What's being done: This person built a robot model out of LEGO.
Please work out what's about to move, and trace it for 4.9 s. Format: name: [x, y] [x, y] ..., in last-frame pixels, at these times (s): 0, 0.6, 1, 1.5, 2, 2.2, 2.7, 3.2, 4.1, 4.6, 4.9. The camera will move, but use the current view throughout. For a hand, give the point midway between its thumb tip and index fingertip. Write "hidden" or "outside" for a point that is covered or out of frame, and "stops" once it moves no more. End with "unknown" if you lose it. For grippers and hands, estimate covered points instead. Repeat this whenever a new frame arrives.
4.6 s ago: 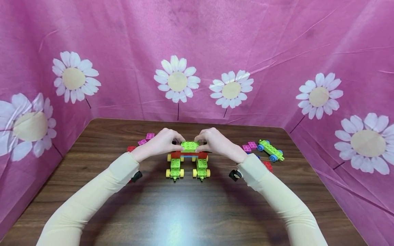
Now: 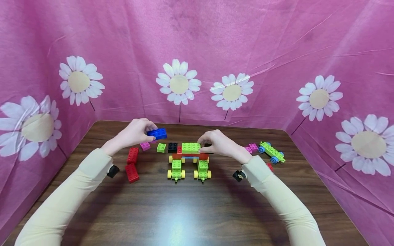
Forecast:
blue 2x4 brick: [157, 134] [175, 134] [185, 139] [191, 143] stops
left hand: [157, 134] [176, 136] [187, 140] [193, 144] [194, 145] [195, 145] [196, 145] [197, 145] [189, 145] stops
right hand: [202, 149] [205, 149] [208, 149] stops

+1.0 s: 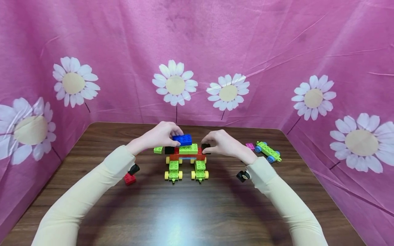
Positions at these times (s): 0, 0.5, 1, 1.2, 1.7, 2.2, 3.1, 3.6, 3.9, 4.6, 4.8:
blue 2x4 brick: [182, 140] [188, 143] stops
left hand: [184, 141] [190, 144] [191, 145] [192, 145] [193, 145] [194, 146] [186, 145] stops

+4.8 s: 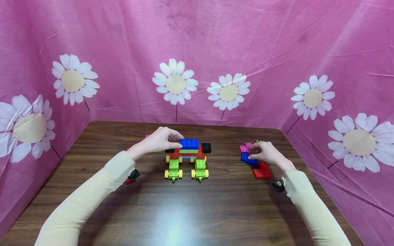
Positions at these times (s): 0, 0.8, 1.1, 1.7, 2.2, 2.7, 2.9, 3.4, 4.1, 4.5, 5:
blue 2x4 brick: [249, 159] [249, 159] [249, 158] [238, 145] [225, 137] [213, 134] [207, 134] [197, 138] [191, 139] stops
right hand: [254, 155] [254, 160] [254, 158] [243, 146] [229, 138] [216, 135] [211, 135] [199, 139] [193, 141] [192, 141] [196, 141]

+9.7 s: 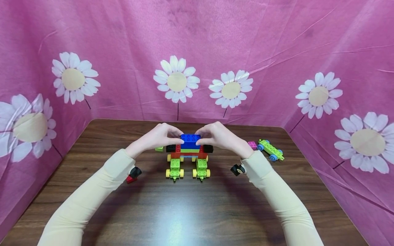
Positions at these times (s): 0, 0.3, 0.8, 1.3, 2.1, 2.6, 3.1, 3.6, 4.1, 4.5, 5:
red 2x4 brick: hidden hidden hidden hidden [130, 155] [130, 155] [130, 155] [129, 154] [128, 153] [132, 140] [154, 132]
left hand: [186, 140] [186, 141] [186, 140] [186, 141] [170, 133] [138, 137] [133, 152] [132, 152] [131, 152] [135, 139] [158, 133]

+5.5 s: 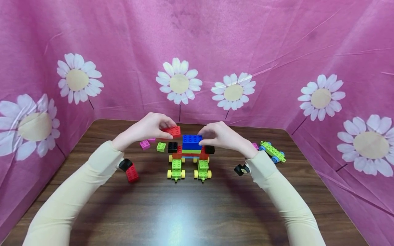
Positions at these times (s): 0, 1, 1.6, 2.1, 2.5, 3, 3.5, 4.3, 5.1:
red 2x4 brick: [171, 132] [182, 135] [185, 136] stops
left hand: [176, 133] [188, 136] [191, 138] stops

